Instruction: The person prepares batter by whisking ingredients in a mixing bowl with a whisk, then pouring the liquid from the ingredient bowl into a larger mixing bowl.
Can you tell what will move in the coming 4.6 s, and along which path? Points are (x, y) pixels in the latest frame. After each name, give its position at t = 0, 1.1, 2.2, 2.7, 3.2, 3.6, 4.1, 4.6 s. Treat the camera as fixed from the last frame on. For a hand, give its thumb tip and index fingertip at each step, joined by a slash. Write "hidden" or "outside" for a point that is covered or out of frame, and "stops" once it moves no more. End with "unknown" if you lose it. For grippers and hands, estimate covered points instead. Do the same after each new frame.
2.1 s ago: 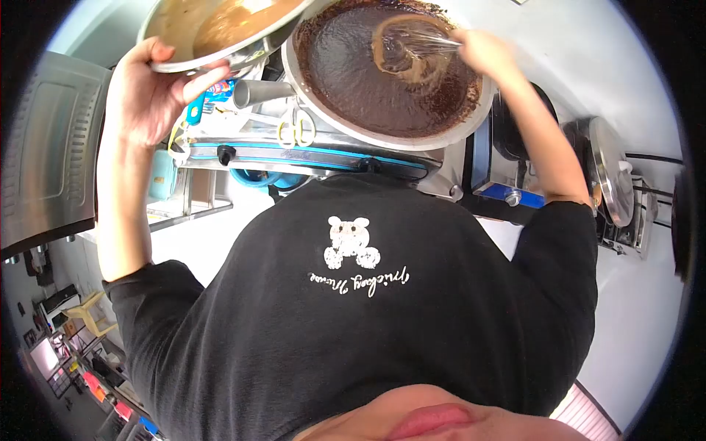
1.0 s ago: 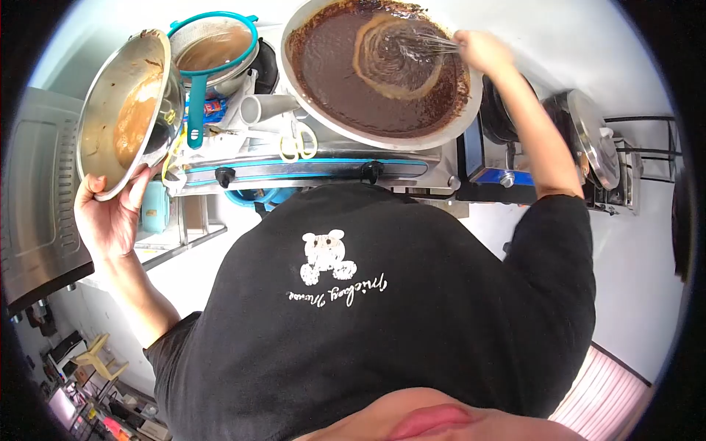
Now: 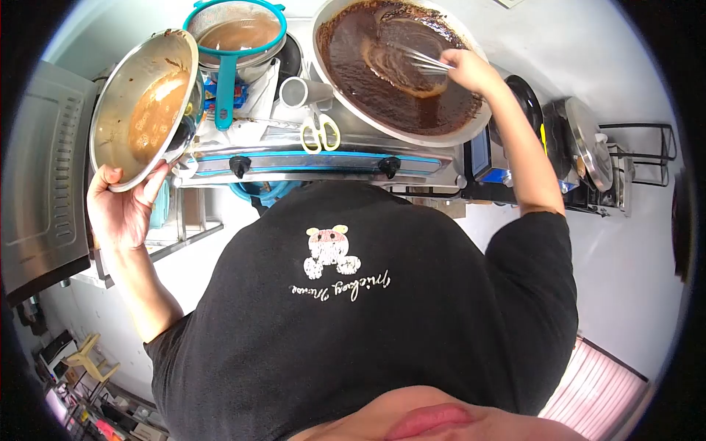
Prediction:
stainless steel bowl: (147, 108) (159, 110) (181, 156) (177, 156) (178, 151) (174, 152) (168, 156) (171, 150)
metal wire whisk: (421, 61) (433, 36) (424, 55) (432, 70) (449, 63) (423, 12) (452, 64) (423, 24)
left hand: (118, 172)/(138, 136) (131, 176)/(150, 138) (174, 234)/(180, 192) (170, 237)/(176, 195) (172, 229)/(175, 187) (169, 231)/(174, 188) (163, 230)/(169, 192) (160, 226)/(169, 183)
right hand: (452, 71)/(443, 65) (471, 52)/(462, 39) (457, 65)/(447, 58) (464, 71)/(456, 65) (485, 63)/(475, 56) (460, 23)/(451, 16) (487, 60)/(479, 56) (452, 37)/(444, 31)

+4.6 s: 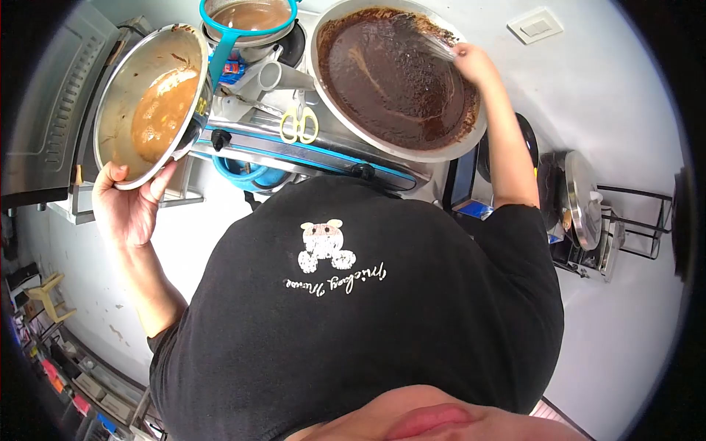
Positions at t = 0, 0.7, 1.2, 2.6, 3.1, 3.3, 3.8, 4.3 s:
stainless steel bowl: (152, 105) (148, 100) (144, 95) (165, 68) (174, 69) (180, 68) (197, 57) outside
metal wire whisk: (432, 42) (384, 53) (442, 61) (452, 100) (468, 74) (454, 74) (441, 40) (459, 97)
left hand: (124, 168)/(144, 135) (118, 160)/(140, 128) (113, 154)/(135, 121) (124, 120)/(152, 92) (133, 124)/(160, 94) (136, 127)/(165, 94) (147, 120)/(176, 87) outside/(280, 5)
right hand: (458, 60)/(452, 53) (429, 62)/(419, 56) (480, 68)/(472, 58) (491, 114)/(484, 108) (503, 97)/(498, 89) (475, 93)/(471, 84) (473, 52)/(468, 44) (501, 107)/(491, 97)

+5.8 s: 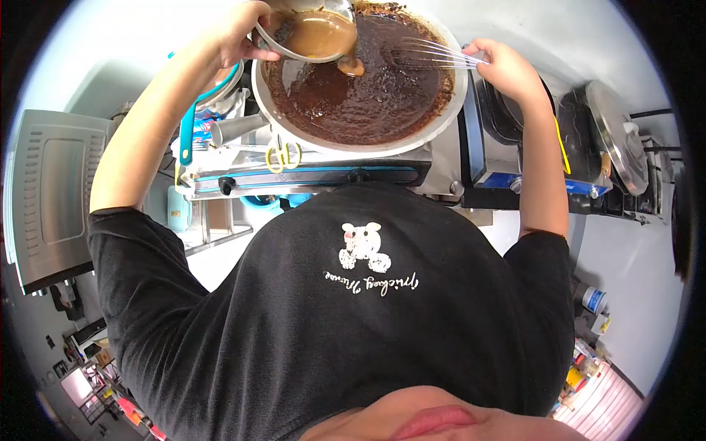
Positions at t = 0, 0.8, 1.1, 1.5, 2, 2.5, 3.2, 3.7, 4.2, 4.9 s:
stainless steel bowl: (306, 28) (222, 45) (219, 44) (214, 50) (215, 59) (206, 65) (185, 82) (158, 92) (156, 103) (148, 124)
metal wire whisk: (436, 54) (382, 69) (377, 68) (381, 62) (367, 46) (384, 63) (388, 57) (373, 46) (384, 64) (371, 45)
left hand: (269, 19)/(265, 24) (181, 61)/(196, 65) (178, 65)/(182, 70) (173, 72)/(181, 74) (171, 86)/(194, 80) (165, 97)/(189, 87) (149, 119)/(163, 116) (127, 138)/(154, 119) (127, 150)/(153, 128) (126, 170)/(147, 147)
right hand: (486, 68)/(473, 58) (423, 60)/(413, 58) (415, 61)/(406, 60) (419, 50)/(414, 50) (406, 43)/(400, 39) (420, 51)/(414, 49) (427, 45)/(420, 43) (411, 42)/(404, 37) (418, 53)/(412, 49) (405, 31)/(399, 30)

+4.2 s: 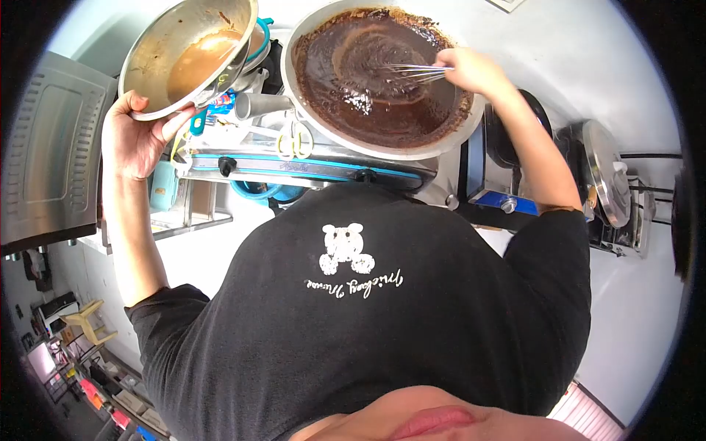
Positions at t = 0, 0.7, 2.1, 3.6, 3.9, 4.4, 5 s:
stainless steel bowl: (189, 57) (173, 79) (159, 80) (161, 80) (164, 95) (165, 129) (157, 118)
metal wire whisk: (415, 74) (403, 53) (435, 84) (410, 88) (425, 88) (415, 68) (429, 66)
left hand: (144, 101)/(176, 84) (136, 125)/(163, 105) (125, 127)/(150, 104) (125, 143)/(151, 104) (134, 170)/(155, 123) (147, 208)/(154, 159) (137, 189)/(148, 144)
right hand: (450, 70)/(443, 66) (439, 47)/(432, 45) (471, 84)/(465, 81) (443, 121)/(430, 107) (463, 115)/(449, 97) (452, 61)/(437, 54) (461, 77)/(455, 72)

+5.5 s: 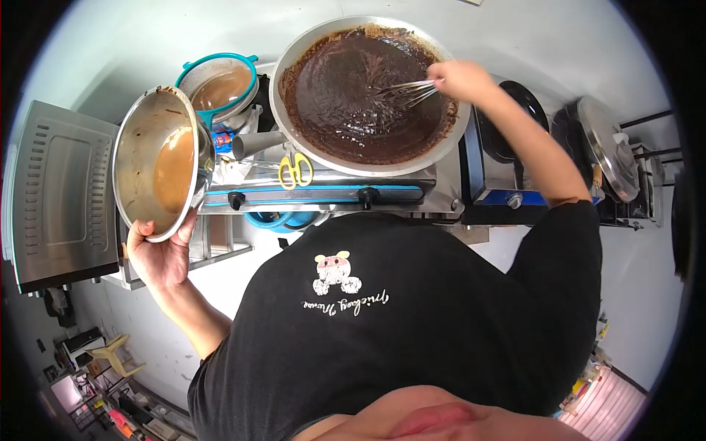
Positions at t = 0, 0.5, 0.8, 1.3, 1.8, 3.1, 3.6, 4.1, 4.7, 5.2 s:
stainless steel bowl: (161, 163) (161, 169) (159, 172) (159, 174) (160, 177) (163, 182) (173, 168) (169, 171) (169, 172) (164, 164)
metal wire whisk: (406, 93) (410, 70) (404, 84) (393, 63) (380, 80) (401, 77) (398, 77) (376, 86) (343, 92) (421, 72)
left hand: (149, 226)/(158, 188) (149, 232)/(156, 194) (149, 234)/(155, 195) (149, 237)/(155, 201) (150, 236)/(156, 202) (154, 239)/(161, 206) (159, 226)/(167, 191) (156, 231)/(164, 195) (155, 232)/(165, 197) (146, 219)/(159, 186)
right hand: (441, 81)/(438, 79) (434, 60)/(437, 60) (433, 67)/(434, 67) (423, 52)/(425, 48) (411, 68)/(413, 66) (427, 54)/(430, 51) (427, 78)/(431, 76) (406, 76)/(411, 75) (378, 78)/(382, 74) (472, 56)/(468, 51)

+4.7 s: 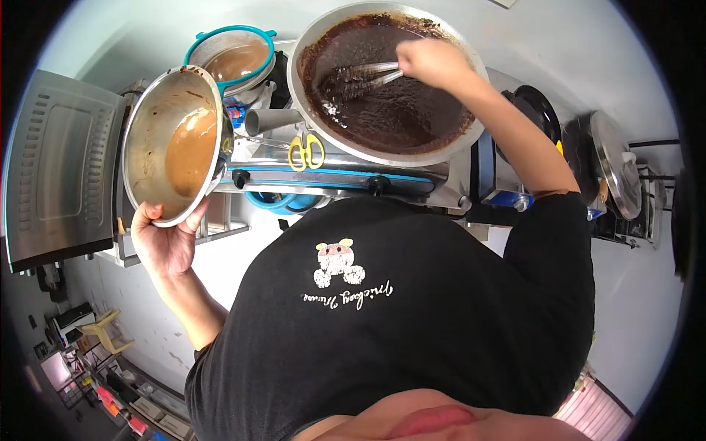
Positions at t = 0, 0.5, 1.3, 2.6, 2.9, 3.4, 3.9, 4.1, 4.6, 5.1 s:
stainless steel bowl: (176, 144) (171, 136) (207, 66) (347, 28) (344, 20) (298, 17) (258, 40) (256, 41) (259, 45) (257, 48)
metal wire whisk: (366, 76) (449, 66) (413, 73) (474, 117) (474, 115) (389, 87) (417, 68) (399, 80) (415, 61) (390, 73)
left hand: (157, 209)/(170, 171) (148, 194)/(164, 159) (159, 110)/(185, 86) (314, 26)/(317, 6) (314, 16)/(314, 15) (260, 34)/(276, 44) (217, 62)/(240, 64) (215, 65)/(237, 64) (217, 73)/(236, 73) (212, 78)/(237, 75)
right hand: (404, 66)/(408, 63) (502, 58)/(499, 53) (455, 79)/(452, 75) (510, 152)/(503, 132) (515, 149)/(506, 127) (436, 91)/(424, 86) (455, 67)/(449, 64) (439, 80)/(431, 77) (454, 63)/(449, 61) (428, 74)/(421, 70)

